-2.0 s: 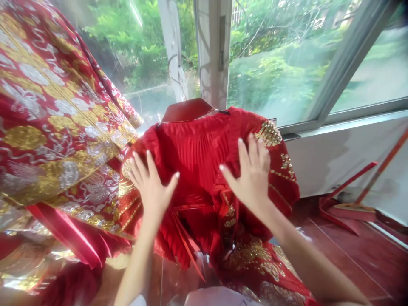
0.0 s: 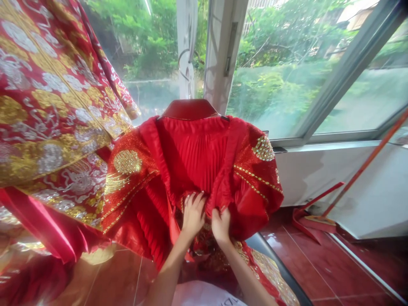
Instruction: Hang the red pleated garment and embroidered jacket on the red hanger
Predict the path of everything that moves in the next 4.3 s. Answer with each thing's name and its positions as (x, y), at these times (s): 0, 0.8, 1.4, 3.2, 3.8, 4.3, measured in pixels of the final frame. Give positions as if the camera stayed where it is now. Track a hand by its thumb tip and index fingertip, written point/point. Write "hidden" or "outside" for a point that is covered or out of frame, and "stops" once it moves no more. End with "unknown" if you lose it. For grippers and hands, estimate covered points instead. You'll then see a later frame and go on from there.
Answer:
left hand: (200, 211)/(206, 200) (189, 232)/(191, 228) (190, 229)/(195, 225) (196, 228)/(194, 233) (186, 216)/(189, 215) (189, 217)/(193, 223)
right hand: (214, 209)/(212, 203) (207, 235)/(210, 236) (192, 230)/(192, 233) (191, 220)/(192, 234) (190, 211)/(192, 227) unknown

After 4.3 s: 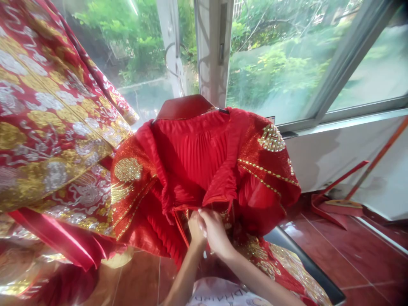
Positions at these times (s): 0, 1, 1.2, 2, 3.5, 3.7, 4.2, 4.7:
left hand: (199, 217)/(204, 222) (203, 210)/(207, 212) (199, 205)/(203, 206) (203, 204)/(205, 209) (192, 206)/(195, 206) (204, 218)/(209, 226) (186, 215)/(186, 206) (192, 203)/(190, 211)

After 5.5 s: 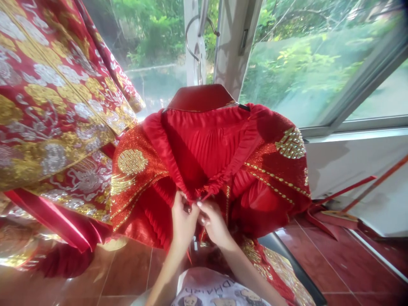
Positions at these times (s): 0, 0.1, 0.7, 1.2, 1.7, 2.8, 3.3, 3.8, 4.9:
red pleated garment with gold embroidery: (205, 177) (205, 176) (208, 176) (209, 174) (210, 176) (207, 181) (206, 182) (205, 183) (205, 190)
left hand: (195, 203)/(191, 200) (195, 203)/(192, 198) (198, 201)/(191, 194) (185, 209)/(183, 206) (129, 235)/(121, 230) (200, 204)/(203, 205) (184, 189)/(186, 191) (207, 181)/(201, 194) (172, 156)/(175, 157)
right hand: (198, 203)/(200, 210) (197, 201)/(199, 209) (197, 199)/(200, 210) (197, 200)/(201, 211) (205, 205)/(213, 218) (218, 207)/(214, 206) (224, 185)/(218, 186) (213, 183)/(222, 189) (223, 188)/(214, 159)

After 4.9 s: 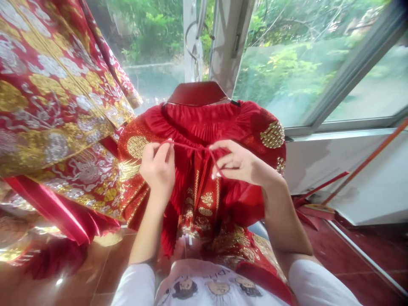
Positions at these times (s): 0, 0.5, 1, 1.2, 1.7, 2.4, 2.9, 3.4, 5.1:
left hand: (172, 144)/(175, 145) (207, 153)/(204, 155) (206, 157)/(205, 161) (207, 157)/(208, 157) (195, 155)/(197, 159) (197, 150)/(196, 145) (191, 155)/(189, 155) (174, 115)/(170, 103) (168, 95)/(162, 106)
right hand: (217, 172)/(209, 147) (214, 148)/(227, 118) (211, 155)/(202, 141) (211, 154)/(205, 142) (223, 153)/(216, 136) (226, 143)/(226, 129) (227, 152)/(220, 144) (242, 122)/(242, 101) (235, 100)/(238, 111)

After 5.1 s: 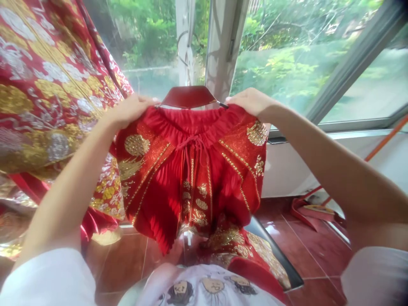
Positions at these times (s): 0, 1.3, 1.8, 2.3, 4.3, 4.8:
red pleated garment with gold embroidery: (193, 172) (192, 169) (192, 169) (195, 168) (200, 163) (200, 163)
red and gold embroidered jacket: (244, 253) (244, 253) (244, 253) (244, 253) (221, 192) (202, 176)
left hand: (162, 99)/(157, 108) (158, 110)/(154, 107) unknown
right hand: (225, 103)/(228, 113) (230, 107)/(230, 106) (247, 111)/(249, 125) (243, 112)/(237, 107) (231, 173)/(232, 167) (229, 144)/(230, 142)

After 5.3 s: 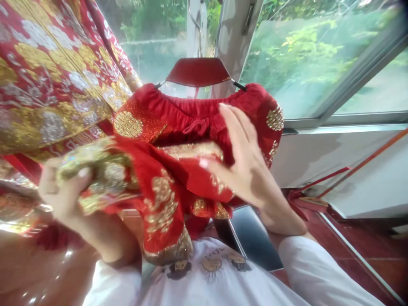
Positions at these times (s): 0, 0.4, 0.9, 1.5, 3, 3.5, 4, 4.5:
red pleated garment with gold embroidery: (201, 132) (201, 132) (201, 132) (201, 132) (201, 132) (201, 132) (201, 132) (202, 169)
red and gold embroidered jacket: (163, 187) (178, 224) (189, 204) (196, 190) (152, 213) (161, 199) (112, 218) (78, 182)
left hand: (100, 170)/(88, 173) (150, 156)/(147, 159) (192, 198)/(174, 173) (158, 208)/(159, 203) (130, 185)/(125, 177) (134, 205)/(122, 202) unknown
right hand: (198, 170)/(212, 111) (171, 185)/(146, 162) (202, 157)/(183, 156) (242, 139)/(220, 138) (167, 178)/(151, 168) (153, 161)/(132, 155) (80, 201)/(77, 186) (122, 93)/(132, 102)

